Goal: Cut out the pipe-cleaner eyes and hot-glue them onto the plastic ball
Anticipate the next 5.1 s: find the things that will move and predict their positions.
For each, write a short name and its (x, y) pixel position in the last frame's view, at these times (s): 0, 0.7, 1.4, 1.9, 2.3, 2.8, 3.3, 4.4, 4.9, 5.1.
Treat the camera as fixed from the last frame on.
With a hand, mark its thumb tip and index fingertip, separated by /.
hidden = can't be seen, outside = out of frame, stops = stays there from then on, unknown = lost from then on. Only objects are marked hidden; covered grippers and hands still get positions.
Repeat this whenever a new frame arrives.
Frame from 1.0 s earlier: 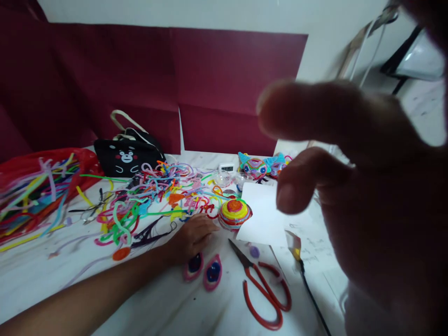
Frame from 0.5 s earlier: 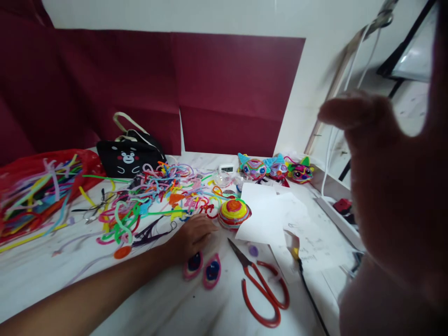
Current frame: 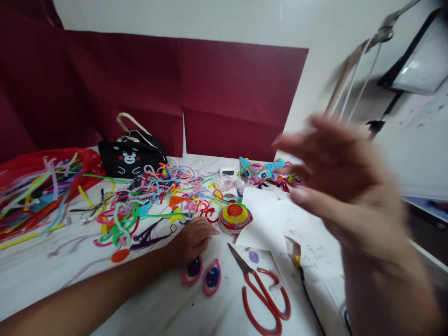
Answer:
half ball wrapped in striped pipe cleaners: (235, 217) (226, 217) (221, 214) (215, 218) (214, 215) (211, 208) (209, 213) (211, 214) stops
left hand: (208, 238)/(219, 235) (208, 233)/(217, 226) (203, 223)/(210, 215) (199, 216)/(205, 209) (199, 213)/(202, 207) (206, 211)/(209, 205) (207, 220)/(206, 216) stops
right hand: (283, 189)/(297, 132) (227, 237)/(221, 201) (220, 230)/(215, 192) (212, 238)/(208, 198) (215, 236)/(210, 195) (216, 206)/(205, 195) (221, 204)/(220, 198) (212, 289)/(211, 270) (213, 279)/(216, 259) (253, 232)/(253, 222)

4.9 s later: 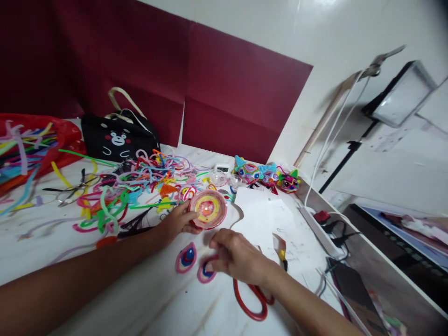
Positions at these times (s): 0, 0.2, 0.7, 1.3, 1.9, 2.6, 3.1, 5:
small white paper with a curved cutout: (255, 215) (255, 215) (251, 216) (255, 222) (239, 210) (238, 217) (274, 198) (222, 188)
left hand: (204, 214)/(202, 208) (204, 214)/(203, 209) (207, 213)/(203, 208) (204, 210)/(200, 203) (211, 220)/(218, 220) (210, 217)/(190, 239) (196, 204)/(199, 202) (203, 220)/(206, 218)
right hand: (208, 269)/(211, 250) (246, 227)/(247, 218) (264, 210)/(267, 212) (267, 216)/(279, 222) (255, 221)/(262, 222) (261, 219)/(268, 234) (283, 206)/(290, 209) (267, 181)/(270, 178)

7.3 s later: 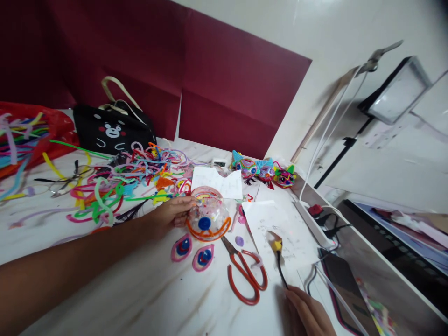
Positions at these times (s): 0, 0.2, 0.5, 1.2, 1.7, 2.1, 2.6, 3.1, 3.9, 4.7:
large white paper with pencil writing: (279, 231) (279, 231) (279, 231) (279, 231) (279, 231) (279, 231) (275, 209) (270, 186) (270, 201) (262, 193)

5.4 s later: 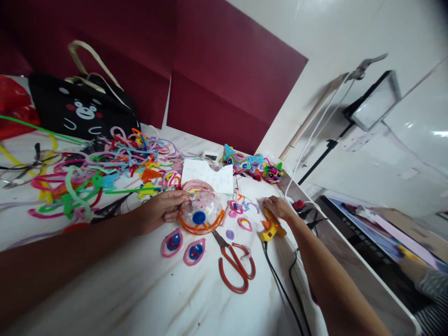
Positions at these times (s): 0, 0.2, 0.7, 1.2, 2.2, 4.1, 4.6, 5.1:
clear plastic half ball with blue nose and orange mouth: (202, 213) (203, 214) (200, 206) (200, 207) (201, 215) (198, 221) (224, 206) (223, 208)
pink and blue pipe-cleaner eye: (195, 252) (195, 252) (195, 252) (197, 257) (223, 212) (210, 226) (241, 210) (238, 213)

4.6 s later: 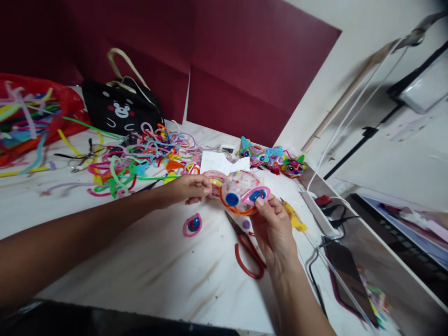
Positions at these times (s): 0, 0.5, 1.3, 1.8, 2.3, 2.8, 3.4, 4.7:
clear plastic half ball with blue nose and orange mouth: (239, 191) (238, 193) (248, 189) (249, 191) (247, 191) (247, 188) (250, 186) (249, 190)
pink and blue pipe-cleaner eye: (256, 196) (253, 199) (268, 195) (272, 197) (271, 196) (270, 194) (272, 188) (269, 190)
pink and blue pipe-cleaner eye: (193, 225) (196, 223) (213, 186) (228, 177) (230, 175) (233, 174) (236, 173) (236, 176)
left hand: (211, 194)/(209, 194) (197, 234)/(192, 222) (218, 187)/(213, 179) (236, 175)/(239, 167) (236, 174)/(234, 168) (240, 169)/(235, 167) (243, 171)/(244, 167) (241, 175)/(239, 177)
right hand: (256, 198)/(261, 193) (254, 201)/(260, 194) (269, 197)/(271, 190) (272, 199)/(276, 187) (269, 197)/(273, 188) (269, 195)/(271, 188) (274, 189)/(277, 184) (271, 189)/(270, 187)

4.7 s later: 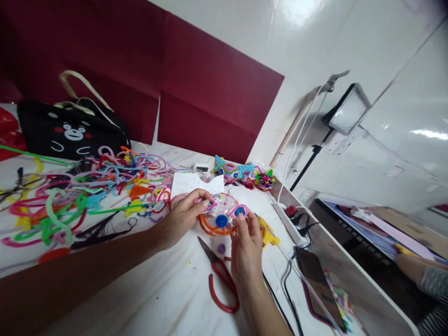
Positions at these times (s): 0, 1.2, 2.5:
left hand: (211, 201)/(210, 202) (212, 215)/(213, 206) (209, 220)/(213, 205)

